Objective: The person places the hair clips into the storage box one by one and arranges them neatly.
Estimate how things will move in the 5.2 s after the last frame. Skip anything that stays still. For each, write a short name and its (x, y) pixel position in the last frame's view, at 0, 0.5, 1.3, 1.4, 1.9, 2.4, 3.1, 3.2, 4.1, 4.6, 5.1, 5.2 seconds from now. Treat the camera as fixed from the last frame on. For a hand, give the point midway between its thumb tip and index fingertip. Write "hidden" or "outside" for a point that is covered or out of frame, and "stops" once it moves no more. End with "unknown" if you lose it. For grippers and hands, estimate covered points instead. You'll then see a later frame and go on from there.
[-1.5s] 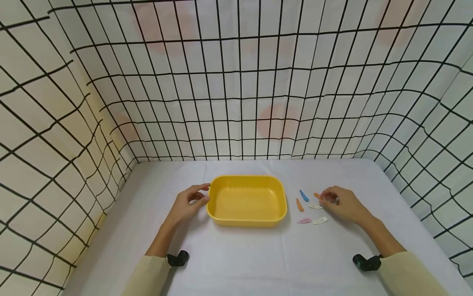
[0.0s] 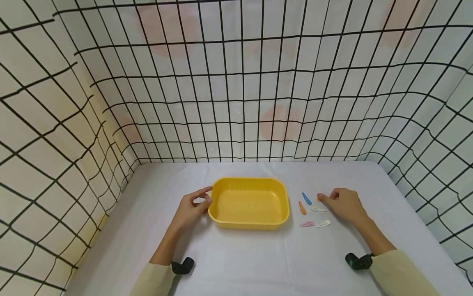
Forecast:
orange hair clip: (319, 199) (319, 197) (318, 193) (316, 191) (299, 185) (277, 187) (242, 196) (238, 197) (221, 208) stops
right hand: (327, 200) (330, 200) (321, 192) (319, 190) (302, 184) (279, 186) (246, 194) (242, 196) (224, 207) (227, 205) (248, 193) (253, 190)

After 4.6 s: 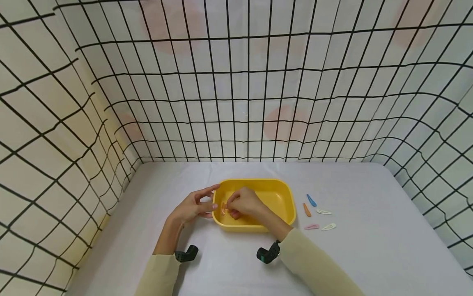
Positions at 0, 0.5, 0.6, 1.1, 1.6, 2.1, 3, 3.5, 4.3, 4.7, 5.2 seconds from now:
blue hair clip: (311, 201) (311, 201) (311, 201) (311, 201) (311, 201) (311, 200) (310, 200) (311, 196) (313, 194) (311, 191) (301, 187)
right hand: (230, 206) (251, 194) (257, 191) (290, 182) (308, 188) (313, 193) (311, 200) (314, 199) (316, 193) (314, 189) (304, 184)

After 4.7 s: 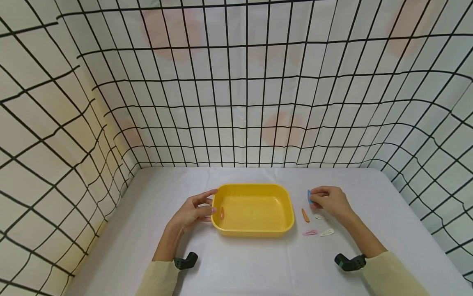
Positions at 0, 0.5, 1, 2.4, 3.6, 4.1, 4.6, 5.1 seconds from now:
blue hair clip: (309, 197) (300, 193) (282, 192) (238, 207) (228, 213) stops
right hand: (313, 194) (303, 190) (285, 190) (241, 205) (232, 213) (235, 210) (244, 204) (255, 204)

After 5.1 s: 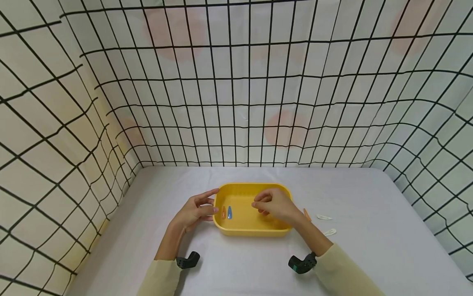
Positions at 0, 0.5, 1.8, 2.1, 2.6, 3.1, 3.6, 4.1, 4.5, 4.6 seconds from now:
orange hair clip: (307, 215) hidden (306, 213) (305, 212) (307, 214) (308, 210) (306, 204) (300, 198) (289, 197) (286, 197)
right hand: (257, 203) (274, 198) (309, 213) (307, 214) (309, 215) (311, 210) (308, 200) (303, 192) (292, 190) (289, 191)

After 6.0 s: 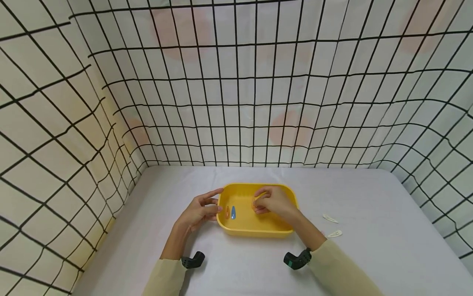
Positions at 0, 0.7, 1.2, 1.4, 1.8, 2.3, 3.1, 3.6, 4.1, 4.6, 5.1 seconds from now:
orange hair clip: (255, 205) (243, 210) (240, 213) stops
right hand: (256, 200) (245, 207) (243, 211) (244, 211) (244, 211) (253, 204) (282, 197) (306, 203) (326, 215) (337, 224) (339, 228)

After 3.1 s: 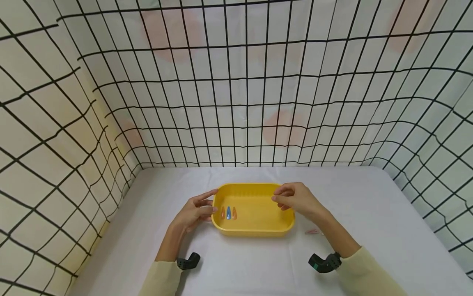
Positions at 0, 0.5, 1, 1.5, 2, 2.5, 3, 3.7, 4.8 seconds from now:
white hair clip: (328, 232) (328, 232) (328, 232) (328, 232) (328, 232) (327, 229) (327, 229) (324, 220) (294, 200)
right hand: (276, 196) (300, 201) (320, 212) (331, 222) (332, 225) (328, 229) (328, 232) (325, 218) (297, 197)

